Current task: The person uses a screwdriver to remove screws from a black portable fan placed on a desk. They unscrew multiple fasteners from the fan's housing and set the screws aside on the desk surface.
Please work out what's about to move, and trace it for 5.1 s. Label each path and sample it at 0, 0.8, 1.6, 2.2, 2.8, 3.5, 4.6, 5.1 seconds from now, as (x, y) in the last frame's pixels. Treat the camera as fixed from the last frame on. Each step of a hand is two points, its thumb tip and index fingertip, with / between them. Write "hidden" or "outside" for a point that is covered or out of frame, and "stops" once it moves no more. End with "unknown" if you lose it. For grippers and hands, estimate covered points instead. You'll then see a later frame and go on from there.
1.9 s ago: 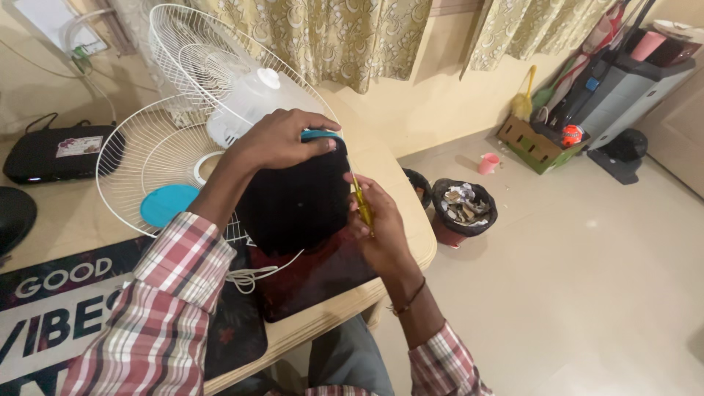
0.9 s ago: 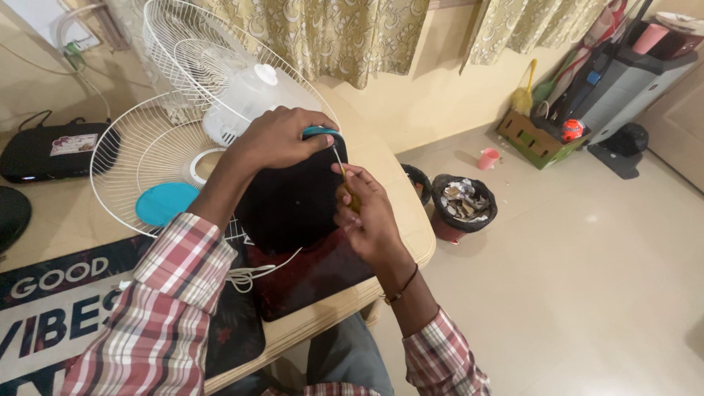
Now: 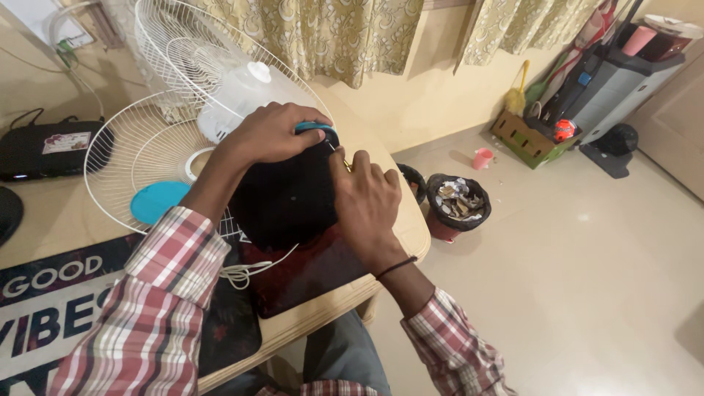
yellow-handled screwdriver: (345, 164) (347, 172) (339, 166) (338, 167) (341, 166) (346, 163) (363, 195) (340, 173)
right hand: (348, 176)/(341, 150) (346, 183)/(341, 162) (343, 173)/(336, 164) (343, 173)/(336, 167) (345, 172)/(337, 166) (344, 174)/(339, 159) (370, 185)/(363, 183) (347, 170)/(334, 168)

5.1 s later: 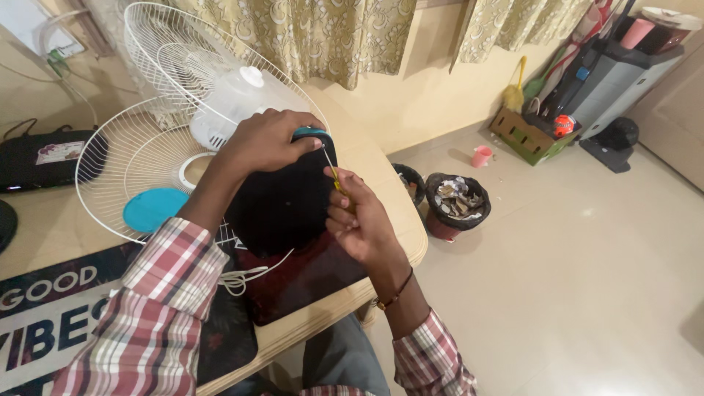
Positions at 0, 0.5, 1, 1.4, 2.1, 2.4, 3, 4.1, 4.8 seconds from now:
yellow-handled screwdriver: (336, 178) (338, 176) (334, 167) (336, 164) (421, 170) (359, 199) (366, 179) (338, 173) (335, 180)
left hand: (319, 145)/(318, 131) (319, 145)/(319, 130) (310, 149)/(319, 130) (305, 152)/(319, 127) (300, 100)/(306, 89) (309, 140)/(308, 114) (324, 177)/(331, 110) (315, 154)/(324, 140) (312, 155)/(321, 140)
right hand: (343, 174)/(330, 173) (347, 169)/(332, 170) (338, 171)/(334, 156) (341, 158)/(350, 156) (411, 161)/(411, 150) (366, 179)/(350, 176) (366, 186)/(363, 169) (342, 177)/(337, 170) (343, 173)/(327, 162)

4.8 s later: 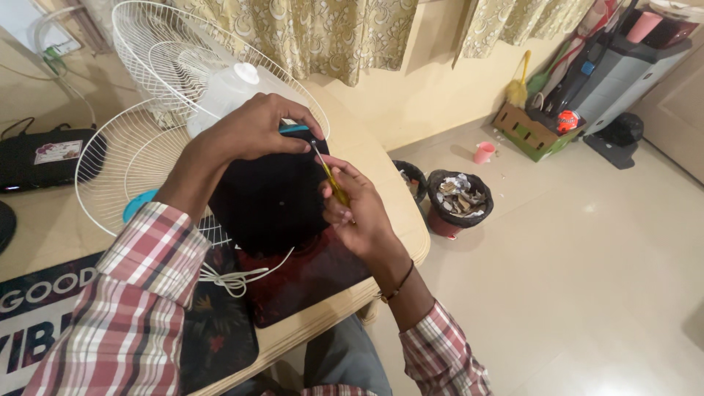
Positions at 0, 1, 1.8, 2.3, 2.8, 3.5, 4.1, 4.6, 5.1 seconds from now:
yellow-handled screwdriver: (331, 178) (327, 155) (407, 164) (346, 186) (337, 182) (340, 179) (342, 171) (336, 159) (353, 158)
left hand: (307, 153)/(316, 138) (300, 136)/(308, 104) (293, 135)/(308, 109) (316, 143)/(324, 135) (314, 147)/(322, 134) (315, 147)/(323, 135) (315, 147)/(322, 133) (314, 145)/(320, 130) (313, 143)/(318, 128)
right hand: (338, 171)/(322, 160) (337, 172)/(329, 144) (394, 162)/(405, 157) (344, 196)/(347, 186) (344, 178)/(328, 176) (349, 173)/(329, 173) (345, 164)/(332, 167) (337, 151)/(350, 158) (355, 163)/(352, 154)

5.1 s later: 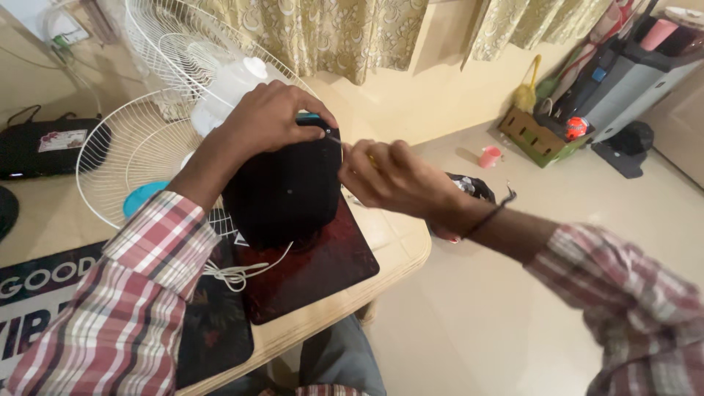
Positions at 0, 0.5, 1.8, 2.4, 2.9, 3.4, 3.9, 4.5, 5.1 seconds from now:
yellow-handled screwdriver: (363, 155) (358, 168) (288, 182) (317, 174) (308, 170) (309, 170) (308, 169) (316, 170) (325, 176)
table fan with black base: (276, 164) (277, 162) (236, 196) (251, 191) (249, 186) (247, 184) (246, 180) (247, 185) (261, 186)
left hand: (322, 139)/(327, 125) (320, 135)/(328, 122) (267, 161)/(267, 138) (283, 157)/(284, 136) (284, 151)/(286, 132) (284, 149)/(284, 132) (284, 146)/(286, 127) (287, 147)/(289, 132) (296, 151)/(295, 137)
right hand: (364, 160)/(362, 151) (363, 173)/(359, 169) (285, 187)/(284, 181) (316, 174)/(310, 167) (311, 170)/(303, 166) (314, 168)/(307, 166) (309, 170)/(307, 166) (326, 162)/(313, 162) (330, 171)/(321, 170)

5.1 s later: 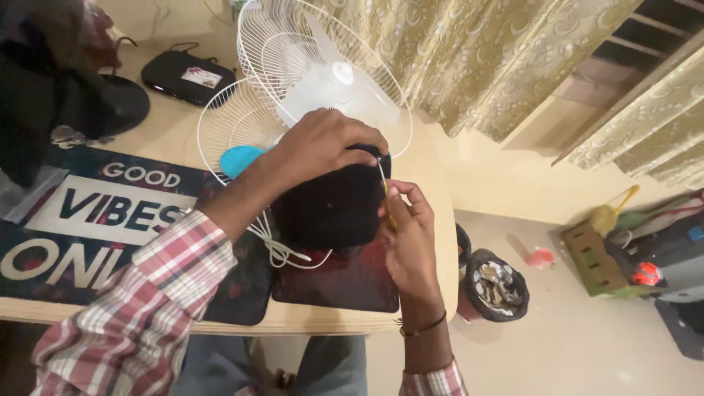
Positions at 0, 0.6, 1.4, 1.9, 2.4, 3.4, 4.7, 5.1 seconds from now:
yellow-handled screwdriver: (386, 196) (376, 202) (379, 190) (384, 184) (387, 191) (371, 191) (404, 195) (383, 221)
table fan with black base: (329, 179) (330, 186) (321, 189) (317, 189) (315, 178) (317, 176) (330, 168) (328, 172)
left hand: (372, 164)/(377, 150) (371, 172)/(376, 156) (369, 173)/(375, 155) (363, 170)/(369, 154) (359, 164)/(366, 146) (361, 162)/(367, 147) (363, 158)/(370, 143) (363, 145)/(385, 133)
right hand: (393, 193)/(385, 188) (386, 197)/(375, 191) (376, 198)/(378, 192) (394, 203)/(385, 187) (388, 192)/(385, 180) (371, 187)/(365, 171) (392, 198)/(402, 167) (391, 217)/(376, 197)

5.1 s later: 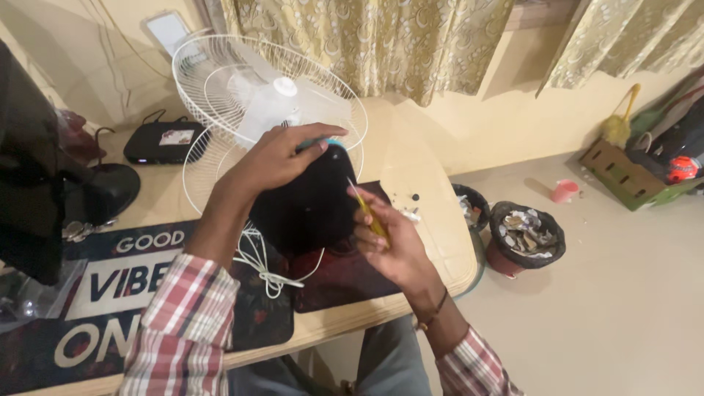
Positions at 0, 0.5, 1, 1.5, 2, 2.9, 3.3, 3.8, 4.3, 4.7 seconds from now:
yellow-handled screwdriver: (367, 211) (356, 183) (351, 189) (349, 178) (351, 167) (377, 198) (355, 184) (354, 180) (370, 180) (375, 177)
table fan with black base: (303, 183) (301, 186) (297, 187) (294, 186) (298, 187) (297, 190) (301, 185) (305, 185) (327, 179) (320, 178)
left hand: (326, 148)/(342, 131) (332, 160)/(342, 149) (326, 160)/(336, 149) (326, 162)/(334, 148) (330, 161)/(337, 147) (326, 153)/(329, 126) (338, 151)/(333, 137) (341, 151)/(339, 139) (356, 149)/(353, 138) (351, 149)/(351, 138)
right hand: (373, 205)/(354, 192) (356, 187)/(349, 176) (353, 182)/(339, 178) (346, 177)/(348, 165) (364, 173)/(354, 160) (377, 188)/(364, 178) (366, 184)/(349, 180) (361, 181)/(342, 174) (376, 180)/(359, 181) (378, 193)/(375, 161)

